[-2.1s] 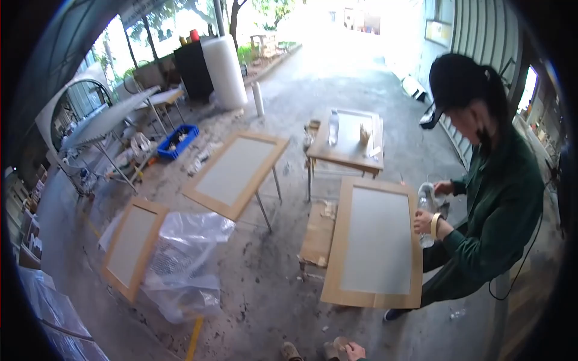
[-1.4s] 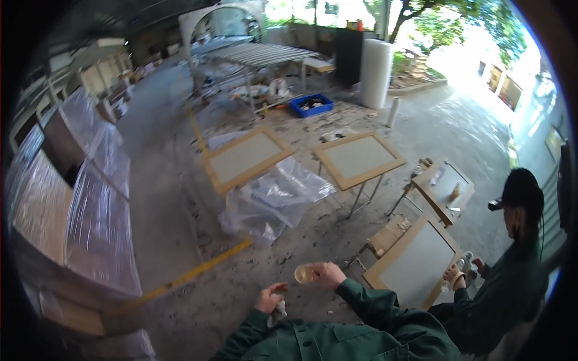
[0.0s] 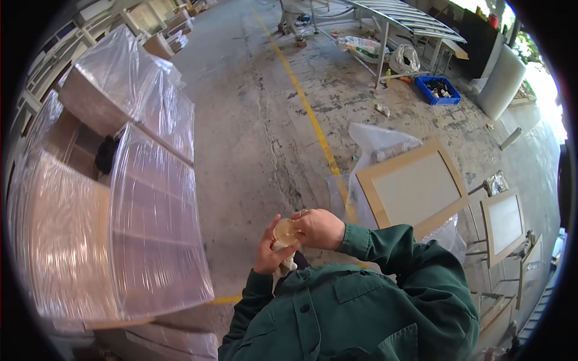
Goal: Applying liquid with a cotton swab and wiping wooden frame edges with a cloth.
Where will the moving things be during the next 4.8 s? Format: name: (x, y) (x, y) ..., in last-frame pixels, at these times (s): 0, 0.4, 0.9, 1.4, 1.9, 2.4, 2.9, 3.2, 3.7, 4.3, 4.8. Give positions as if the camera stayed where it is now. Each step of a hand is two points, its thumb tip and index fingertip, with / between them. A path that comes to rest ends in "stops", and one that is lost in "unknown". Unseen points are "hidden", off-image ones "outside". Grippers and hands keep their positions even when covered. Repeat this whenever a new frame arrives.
clear plastic cup of tan liquid: (285, 232) (274, 129) (325, 69) (387, 51) (453, 72) (499, 100) (526, 139) (535, 152) (543, 175) (543, 178) (544, 190)
white cloth: (287, 262) (265, 149) (312, 78) (374, 52) (441, 65) (491, 92) (521, 128) (532, 141) (543, 165) (545, 174) (545, 183)
cotton swab: hidden (277, 123) (327, 66) (391, 44) (456, 65) (503, 95) (530, 133) (541, 145) (548, 169) (547, 176) (548, 184)
left hand: (295, 247)/(277, 215) (260, 123)/(278, 123) (318, 61)/(329, 67) (385, 42)/(393, 52) (453, 64)/(458, 79) (499, 93)/(502, 108) (529, 134)/(527, 147) (539, 148)/(536, 160) (547, 173)/(542, 183) (547, 182)/(541, 187) (547, 192)/(541, 197)
right hand: (299, 234)/(300, 231) (284, 126)/(284, 125) (331, 70)/(333, 71) (390, 47)/(394, 48) (458, 68)/(459, 67) (503, 97)/(504, 96) (529, 132)/(529, 133) (541, 145)/(542, 146) (547, 168)/(547, 168) (547, 173)/(547, 175) (548, 182)/(547, 183)

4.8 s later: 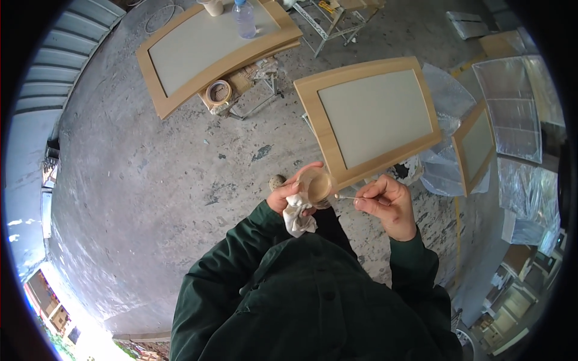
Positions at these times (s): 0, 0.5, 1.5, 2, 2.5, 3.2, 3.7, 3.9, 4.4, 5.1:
clear plastic cup of tan liquid: (316, 185) (284, 172) (303, 204) (301, 204) (303, 206) (302, 203) (276, 149) (270, 110) (272, 92) (217, 97)
white cloth: (298, 216) (281, 193) (297, 218) (295, 217) (296, 220) (297, 216) (273, 163) (266, 129) (263, 103) (220, 115)
cotton swab: (350, 198) (318, 94) (310, 86) (311, 86) (310, 87) (308, 82) (305, 76) (291, 76) (294, 63) (297, 74)
left hand: (296, 184)/(319, 164) (270, 179)/(286, 163) (294, 207)/(307, 198) (292, 205)/(306, 198) (292, 207)/(305, 201) (292, 204)/(306, 198) (269, 160)/(279, 142) (266, 122)/(265, 107) (279, 109)/(269, 84) (229, 104)/(211, 99)
right hand: (358, 203)/(366, 197) (322, 95)/(320, 95) (309, 87)/(311, 86) (311, 87)/(312, 85) (310, 88)/(311, 86) (309, 82)/(310, 81) (308, 76)/(307, 78) (295, 79)/(292, 80) (298, 66)/(293, 65) (301, 77)/(297, 78)

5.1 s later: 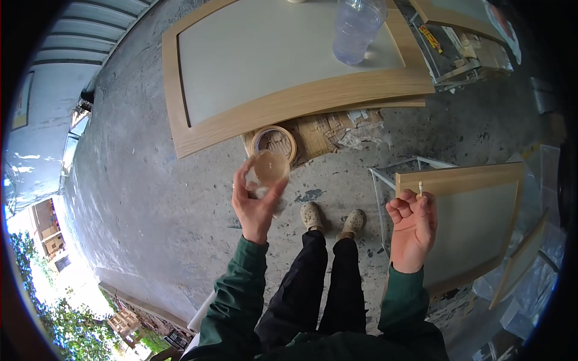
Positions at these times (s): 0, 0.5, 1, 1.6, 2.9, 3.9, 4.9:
clear plastic cup of tan liquid: (270, 169) (268, 149) stops
white cloth: (269, 197) (268, 175) (258, 210) (324, 254) (364, 268) (387, 188) (390, 196)
cotton swab: (421, 190) (401, 200) (407, 213) (366, 220) (396, 206) (438, 183) (433, 182)
left hand: (288, 183)/(259, 159) (282, 161)/(253, 138) (252, 178)/(240, 164) (282, 223)/(305, 224) (372, 259)/(373, 254) (386, 177)/(384, 172) (395, 175)/(388, 176)
right hand: (426, 201)/(419, 195) (408, 209)/(402, 205) (414, 221)/(407, 220) (369, 229)/(370, 227) (394, 218)/(401, 215) (436, 189)/(437, 188) (432, 186)/(434, 187)

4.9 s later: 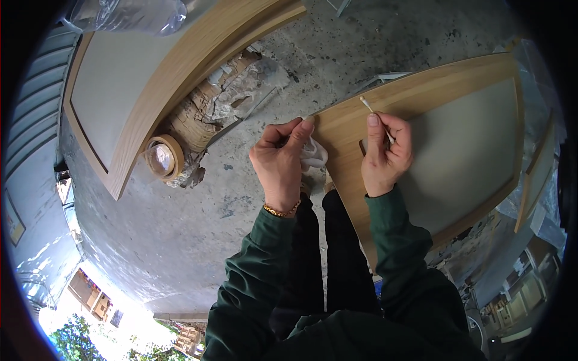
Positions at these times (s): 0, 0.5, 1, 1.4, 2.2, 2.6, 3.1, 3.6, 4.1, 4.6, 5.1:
white cloth: (312, 152) (314, 156) (312, 158) (317, 168) (321, 172) (329, 166) (334, 166) (333, 166) (328, 168) (321, 162) (308, 156)
cotton swab: (372, 111) (371, 112) (370, 110) (371, 110) (354, 119) (330, 121) (331, 124) (328, 116) (340, 93) (334, 101) (331, 102)
left hand: (307, 122)/(302, 125) (305, 125)/(301, 127) (305, 129)/(302, 134) (315, 142)/(311, 146) (318, 148)/(313, 147) (323, 141)/(318, 141) (327, 140)/(319, 141) (327, 140)/(319, 141) (325, 143)/(319, 142) (314, 137)/(310, 135) (301, 129)/(300, 127)
right hand: (373, 117)/(378, 118) (370, 117)/(376, 117) (369, 117)/(375, 117) (372, 117)/(377, 117) (358, 121)/(362, 118) (333, 120)/(335, 118) (333, 124)/(338, 121) (331, 116)/(334, 115) (342, 99)/(344, 97) (337, 101)/(339, 98) (333, 102)/(338, 102)

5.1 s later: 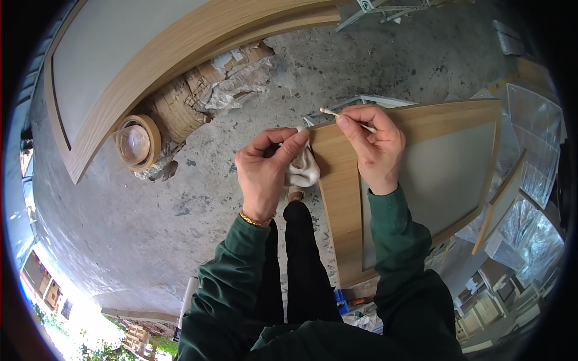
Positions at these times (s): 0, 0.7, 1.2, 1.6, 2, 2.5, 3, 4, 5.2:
white cloth: (303, 166) (295, 165) (295, 177) (269, 247) (264, 261) (306, 282) (321, 275) (321, 274) hidden
cotton swab: (340, 116) (343, 115) (356, 107) (335, 161) (379, 241) (377, 280) (356, 276) (349, 273) (351, 273)
left hand: (301, 137)/(298, 135) (296, 133)/(298, 134) (296, 147)/(298, 149) (275, 225)/(276, 226) (270, 242)/(270, 241) (312, 268)/(310, 264) (325, 263)/(324, 260) (329, 261)/(328, 258) unknown
right hand: (342, 117)/(346, 117) (344, 117)/(348, 116) (365, 112)/(363, 111) (349, 159)/(343, 152) (380, 244)/(377, 237) (380, 283)/(378, 282) (355, 280)/(356, 279) (347, 275)/(348, 279) (348, 275)/(349, 278)

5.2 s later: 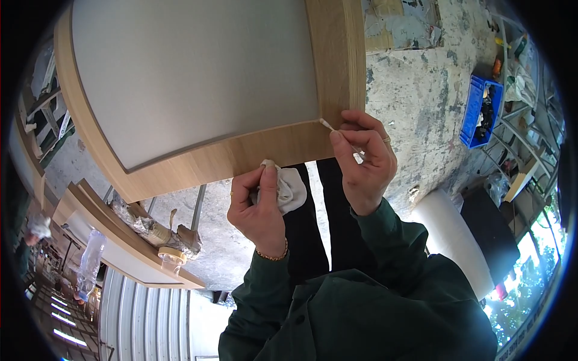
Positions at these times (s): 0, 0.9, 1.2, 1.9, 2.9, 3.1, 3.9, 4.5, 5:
white cloth: hidden (287, 189) (288, 188) hidden (306, 183) (310, 160) (314, 142) (311, 157) (313, 146)
cotton swab: (332, 129) (332, 131) (328, 130) (333, 125) (352, 104) (354, 99) (348, 100) (346, 101) hidden
right hand: (332, 137)/(342, 137) (333, 138)/(340, 136) (332, 137)/(338, 137) (337, 133)/(342, 132) (356, 112)/(361, 111) (359, 108)/(362, 107) (354, 106)/(359, 106) (352, 108)/(356, 107) unknown

